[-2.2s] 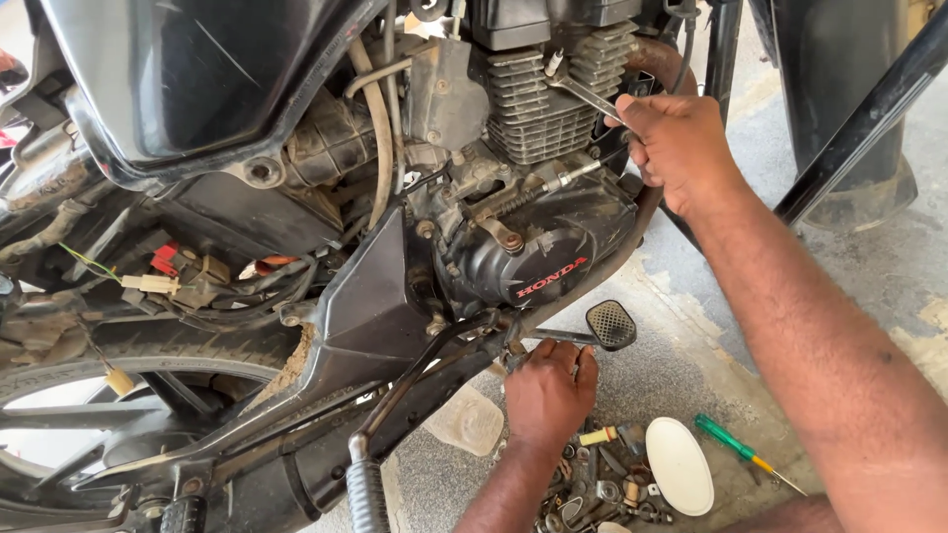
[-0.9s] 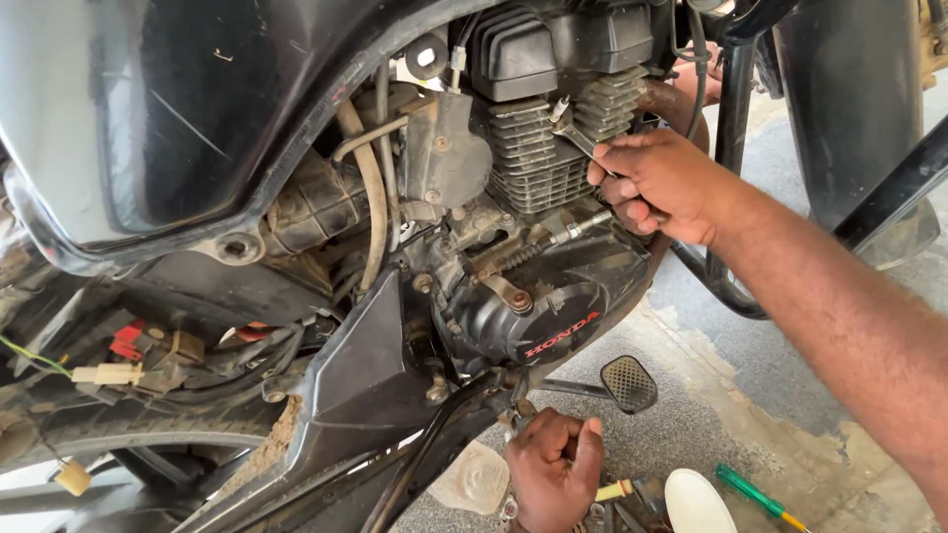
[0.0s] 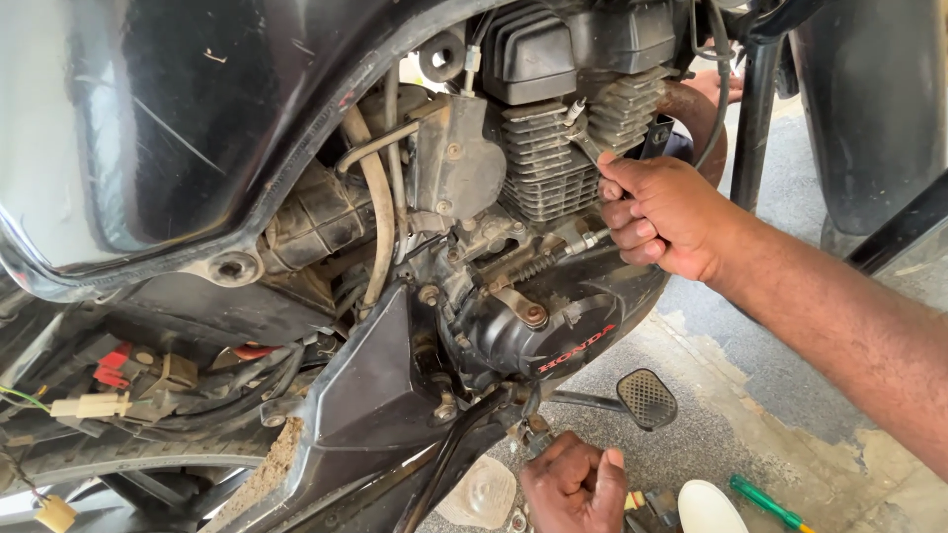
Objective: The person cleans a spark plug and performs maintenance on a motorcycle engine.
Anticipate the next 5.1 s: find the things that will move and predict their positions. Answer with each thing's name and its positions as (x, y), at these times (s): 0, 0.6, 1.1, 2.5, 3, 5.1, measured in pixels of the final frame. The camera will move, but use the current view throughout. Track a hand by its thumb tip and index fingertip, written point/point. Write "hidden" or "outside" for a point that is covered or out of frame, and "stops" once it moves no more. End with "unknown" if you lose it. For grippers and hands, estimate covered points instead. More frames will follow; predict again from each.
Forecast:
steel open-end spanner: (604, 166) (602, 169) (606, 167) (623, 493) (623, 489) hidden
left hand: (616, 449)/(603, 480) (615, 459)/(596, 482) (610, 438)/(594, 458) (626, 445)/(607, 459) (629, 445)/(611, 455) (648, 430)/(640, 446)
right hand: (605, 158)/(620, 195) (600, 159)/(618, 196) (614, 165)/(613, 206) (689, 444)/(683, 443) outside unknown

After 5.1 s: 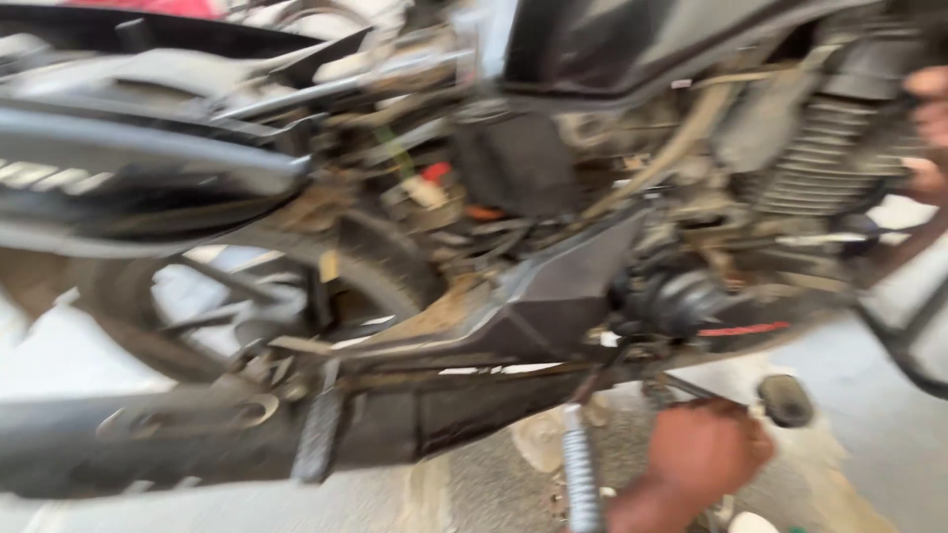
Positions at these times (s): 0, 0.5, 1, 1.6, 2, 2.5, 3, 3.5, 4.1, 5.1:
steel open-end spanner: hidden (724, 457) (721, 450) (722, 463) (724, 471) (722, 456) (724, 471) (765, 445) outside (901, 196)
black spark plug cap with lead: hidden (894, 96) (882, 111) (927, 92) (942, 91) outside stops
left hand: (757, 432)/(738, 446) (740, 430)/(714, 440) (736, 427)/(709, 437) (740, 430)/(715, 439) (742, 437)/(717, 442) (732, 436)/(709, 441) (741, 441)/(712, 450) (749, 411)/(761, 427) (796, 423)/(771, 424) (788, 416)/(764, 418)

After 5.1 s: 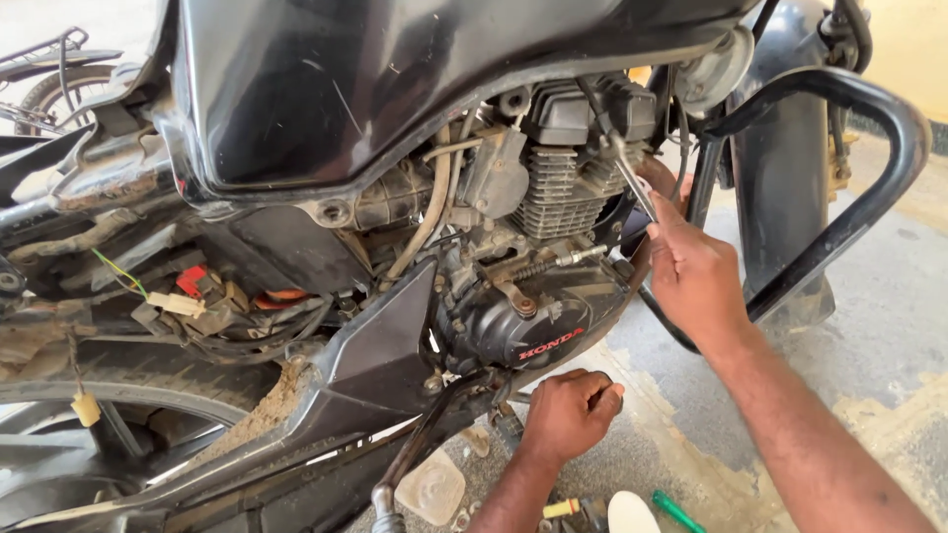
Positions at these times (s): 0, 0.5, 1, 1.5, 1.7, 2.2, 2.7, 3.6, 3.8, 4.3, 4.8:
steel open-end spanner: (634, 185) (646, 174) (659, 153) (658, 135) (652, 141) (648, 403) (606, 500) (595, 518) (600, 524) (595, 530) outside
left hand: (620, 390)/(606, 396) (618, 387)/(608, 394) (622, 387)/(609, 394) (623, 386)/(613, 394) (623, 387)/(612, 394) (637, 382)/(626, 383) (550, 396)/(557, 396) outside outside outside/(487, 520) outside/(531, 521)
right hand: (653, 243)/(658, 189) (653, 238)/(653, 192) (668, 196)/(670, 168) (655, 195)/(671, 154) (650, 203)/(653, 156) (653, 436)/(644, 419) (626, 507)/(619, 503) (629, 520)/(626, 516) (633, 531)/(627, 524) outside/(620, 528) outside/(537, 511)

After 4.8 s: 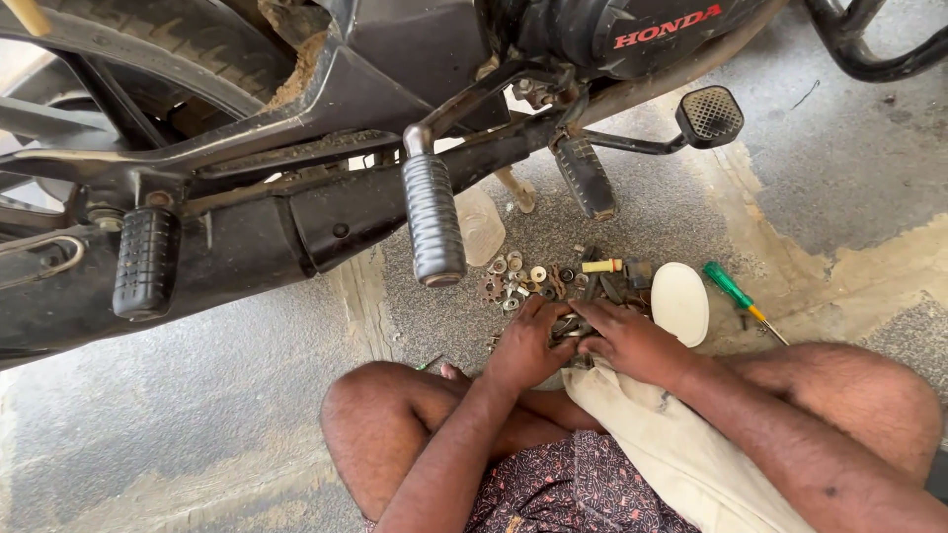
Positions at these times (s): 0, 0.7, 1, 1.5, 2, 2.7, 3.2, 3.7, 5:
steel open-end spanner: (584, 332) (585, 320) (590, 322) (580, 327) (619, 357) (615, 361) (601, 381) (598, 386) (572, 352)
second steel spanner: (566, 332) (567, 323) (576, 325) (570, 329) (611, 362) (610, 369) (614, 392) (603, 396) (564, 356)
left hand: (569, 344)/(566, 307) (583, 330)/(576, 292) (581, 331)/(579, 297) (572, 327)/(581, 316) (620, 361)/(625, 363) (606, 353)/(616, 370) (584, 320)/(636, 345) (585, 330)/(637, 359) (572, 347)/(574, 344)
right hand: (580, 350)/(573, 301) (587, 334)/(587, 296) (586, 335)/(586, 300) (587, 336)/(578, 305) (624, 312)/(622, 346) (623, 310)/(617, 349) (603, 339)/(583, 363) (592, 359)/(578, 349) (581, 336)/(602, 341)

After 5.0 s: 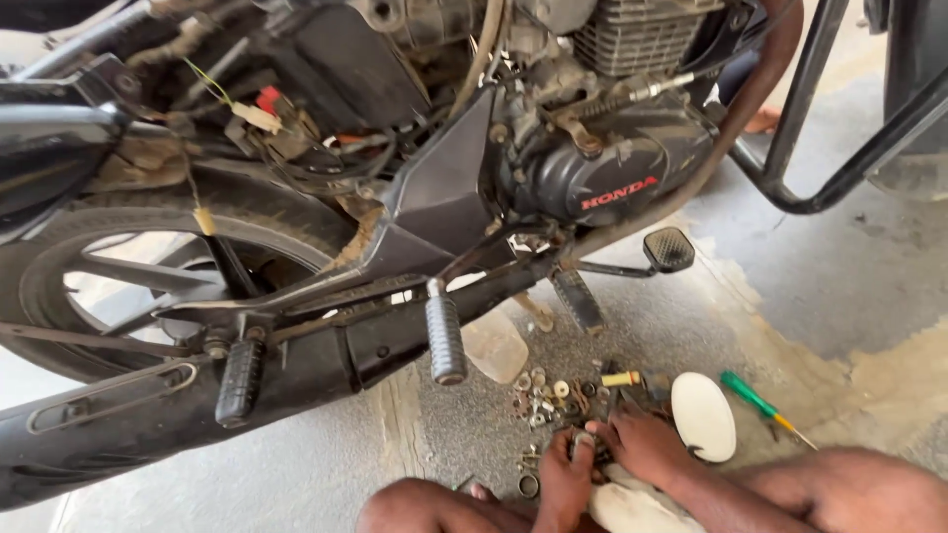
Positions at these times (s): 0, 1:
left hand: (588, 437)/(591, 435) (539, 419)/(559, 430)
right hand: (594, 426)/(617, 432) (610, 452)/(632, 435)

